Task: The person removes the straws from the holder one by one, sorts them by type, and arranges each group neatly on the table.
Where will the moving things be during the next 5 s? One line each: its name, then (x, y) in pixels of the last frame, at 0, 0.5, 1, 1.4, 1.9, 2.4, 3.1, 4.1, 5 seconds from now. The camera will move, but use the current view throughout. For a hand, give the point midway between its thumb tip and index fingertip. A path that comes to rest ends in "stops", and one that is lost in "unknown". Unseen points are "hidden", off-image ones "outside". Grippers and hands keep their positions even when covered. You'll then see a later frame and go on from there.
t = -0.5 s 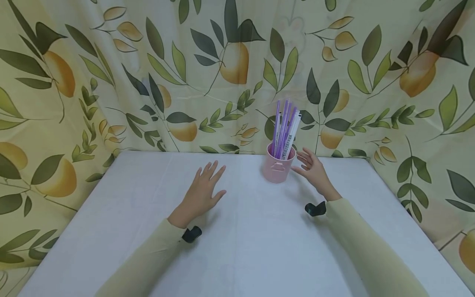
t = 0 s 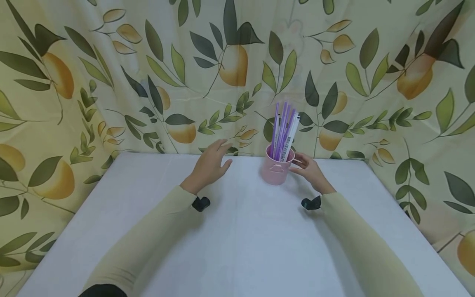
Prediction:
purple wrapped straw: (275, 132) (275, 132) (275, 132) (275, 132) (275, 132) (274, 134) (271, 128) (269, 109) (230, 156)
left hand: (240, 152) (256, 138) (268, 134) (273, 135) (278, 135) (281, 139) (278, 133) (277, 110) (238, 153)

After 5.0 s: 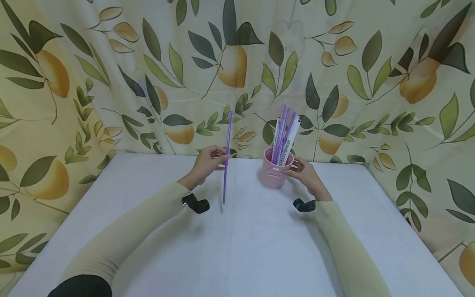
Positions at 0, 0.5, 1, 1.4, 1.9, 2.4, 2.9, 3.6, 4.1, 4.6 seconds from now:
purple wrapped straw: (227, 158) (199, 174) (164, 183) (148, 190) (148, 194) (150, 197) (150, 197) stops
left hand: (236, 155) (209, 168) (174, 173) (160, 182) (161, 189) (162, 190) (162, 190) (166, 170) (187, 156) (214, 149)

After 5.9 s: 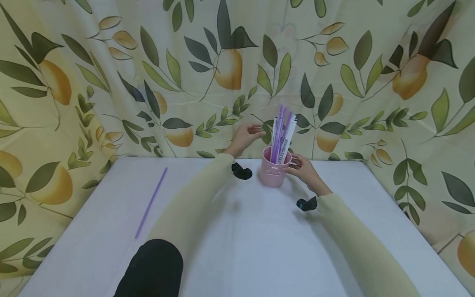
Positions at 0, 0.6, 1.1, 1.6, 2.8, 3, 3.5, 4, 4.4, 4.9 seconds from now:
purple wrapped straw: hidden hidden hidden (287, 138) (300, 144) (305, 145) stops
left hand: (272, 129) (281, 137) (285, 139) (290, 141) (298, 150) (295, 147) (281, 133) (280, 134) (283, 137) (280, 134)

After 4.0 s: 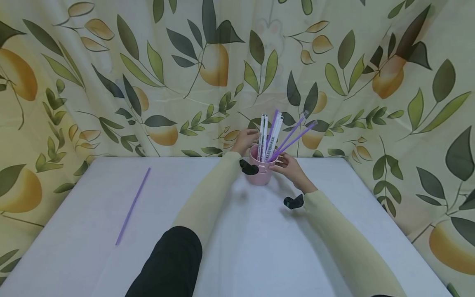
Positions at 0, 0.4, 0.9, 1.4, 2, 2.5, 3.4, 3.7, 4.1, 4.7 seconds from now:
white paper-wrapped straw: (260, 141) (259, 141) (256, 139) (256, 133) (252, 131) (243, 125) (209, 152) (198, 168) (174, 184) (159, 196)
left hand: (267, 132) (270, 135) (267, 132) (264, 122) (260, 117) (250, 111) (219, 136) (210, 151) (187, 164) (172, 177)

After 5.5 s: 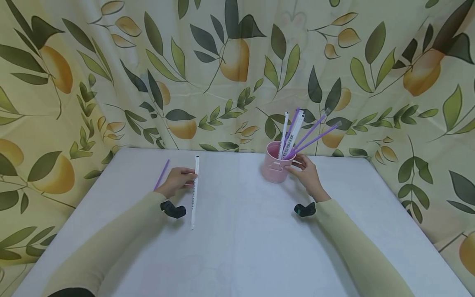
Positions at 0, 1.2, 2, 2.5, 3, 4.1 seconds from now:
left hand: (205, 174) (210, 181) (207, 177) (212, 156) (231, 141) (295, 136)

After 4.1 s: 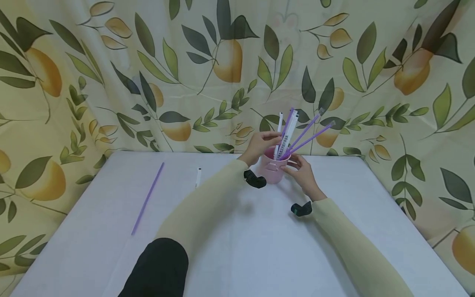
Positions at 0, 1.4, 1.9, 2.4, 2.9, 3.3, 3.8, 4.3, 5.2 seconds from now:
purple wrapped straw: (307, 142) (303, 140) (286, 134) (275, 131) (270, 127) (267, 116) (264, 110) (256, 105) (245, 138)
left hand: (289, 136) (310, 141) (294, 131) (285, 129) (280, 125) (277, 111) (274, 103) (265, 96) (255, 127)

